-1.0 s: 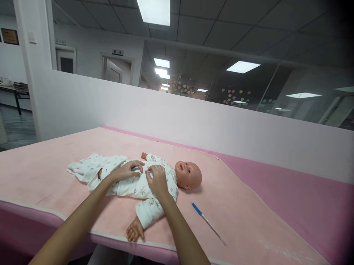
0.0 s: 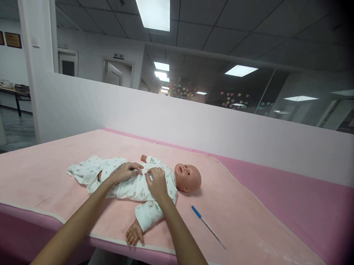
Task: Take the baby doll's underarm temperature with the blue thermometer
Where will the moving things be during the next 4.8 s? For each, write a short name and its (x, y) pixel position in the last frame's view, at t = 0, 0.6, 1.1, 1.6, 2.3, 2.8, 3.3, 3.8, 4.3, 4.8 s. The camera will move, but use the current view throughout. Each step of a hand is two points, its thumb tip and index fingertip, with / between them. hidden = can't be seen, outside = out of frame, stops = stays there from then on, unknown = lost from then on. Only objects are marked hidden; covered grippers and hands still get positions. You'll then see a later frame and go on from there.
blue-capped thermometer: (208, 226) (208, 226) (208, 226) (207, 225) (223, 158) (227, 152) (208, 213) (206, 216) (204, 219) (204, 219)
left hand: (138, 173)/(143, 176) (140, 174)/(146, 178) (139, 172)/(143, 172) (150, 166)/(151, 166) (151, 169)/(151, 158) (154, 169)/(158, 163) (165, 172)/(165, 172) (166, 176)/(169, 176) (166, 172)/(168, 173) (164, 176)/(170, 172)
right hand: (148, 173)/(147, 175) (148, 173)/(147, 176) (155, 179)/(154, 172) (210, 225)/(210, 233) (212, 155)/(199, 159) (212, 152)/(204, 162) (208, 207)/(205, 212) (179, 173)/(173, 170) (169, 176)/(167, 165) (170, 179)/(169, 165)

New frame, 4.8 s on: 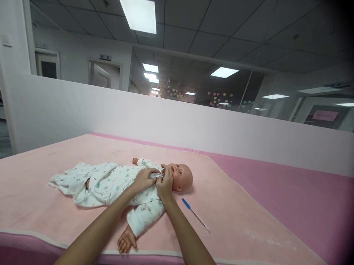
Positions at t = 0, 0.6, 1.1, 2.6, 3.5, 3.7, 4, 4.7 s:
left hand: (157, 177)/(162, 172) (157, 177)/(160, 173) (145, 174)/(148, 174) (146, 174)/(150, 172) (132, 180)/(134, 180) stops
right hand: (162, 179)/(161, 166) (163, 179)/(158, 169) (158, 175)/(153, 170) (152, 178)/(148, 180) stops

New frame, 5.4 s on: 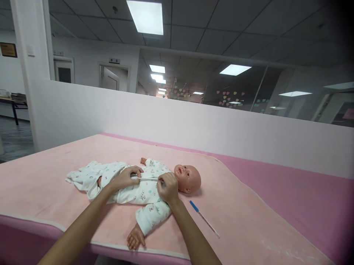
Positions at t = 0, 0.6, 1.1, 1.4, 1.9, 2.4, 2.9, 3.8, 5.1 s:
blue-capped thermometer: (204, 219) (205, 220) (171, 180) (163, 175) (162, 175) (161, 175) (160, 175) hidden hidden
left hand: (139, 179)/(139, 180) (163, 180)/(164, 176) (156, 164)/(159, 165) (159, 169)/(160, 172) (153, 166)/(158, 164) (156, 168)/(159, 165) (158, 173)/(156, 165) stops
right hand: (161, 180)/(158, 182) (212, 224)/(210, 224) (172, 175)/(170, 180) (167, 174)/(163, 177) (165, 177)/(162, 180) (164, 177)/(162, 177) (168, 176)/(164, 175) (198, 169)/(194, 169) (194, 173)/(188, 170)

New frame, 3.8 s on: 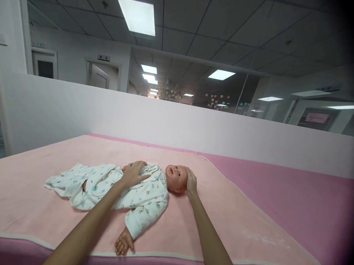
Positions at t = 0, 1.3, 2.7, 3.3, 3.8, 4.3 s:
left hand: (149, 175)/(148, 166) (149, 173)/(148, 166) (147, 182)/(147, 180) (148, 168)/(150, 170) (150, 167)/(150, 169) (152, 172)/(151, 177)
right hand: (188, 168)/(184, 168) (183, 172)/(178, 169) (184, 170)/(179, 170) (168, 175)/(164, 177) (154, 179)/(153, 178) (162, 173)/(161, 174)

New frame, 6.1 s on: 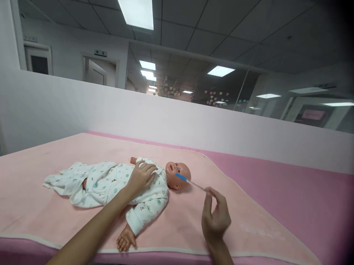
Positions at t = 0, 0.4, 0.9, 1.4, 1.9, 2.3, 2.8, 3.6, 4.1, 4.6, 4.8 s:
blue-capped thermometer: (192, 184) (194, 210) stops
left hand: (155, 173)/(160, 170) (156, 176)/(160, 173) (156, 177)/(161, 172) (157, 175)/(162, 172) (157, 175)/(161, 173) (156, 174)/(159, 175) (155, 175)/(158, 175) (154, 173)/(158, 175) (155, 173)/(157, 174) (155, 177)/(157, 174) (148, 182)/(152, 174)
right hand: (207, 196)/(208, 189) (200, 207)/(196, 208) (160, 175)/(157, 174) (162, 176)/(158, 169) (160, 174)/(158, 170) (161, 174)/(159, 169) (160, 175)/(158, 169) (161, 174)/(157, 169) (162, 174)/(157, 172) (161, 176)/(156, 175) (155, 177)/(151, 173)

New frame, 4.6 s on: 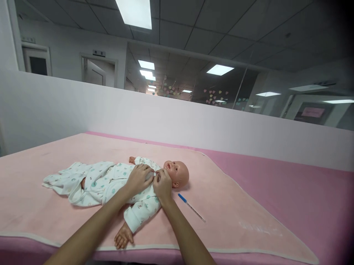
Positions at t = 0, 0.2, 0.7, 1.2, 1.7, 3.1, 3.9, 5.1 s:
left hand: (153, 175)/(155, 173) (146, 181)/(150, 173) (140, 176)/(146, 172) (139, 175)/(143, 175) (139, 173)/(142, 175) (128, 179)/(133, 176) (127, 177)/(129, 178) (130, 180)/(132, 178)
right hand: (159, 175)/(154, 174) (152, 175)/(149, 172) (148, 174)/(147, 174) (148, 173)/(146, 175) (148, 173)/(147, 174) (151, 174)/(145, 172) (134, 173)/(135, 176) (139, 173)/(136, 175)

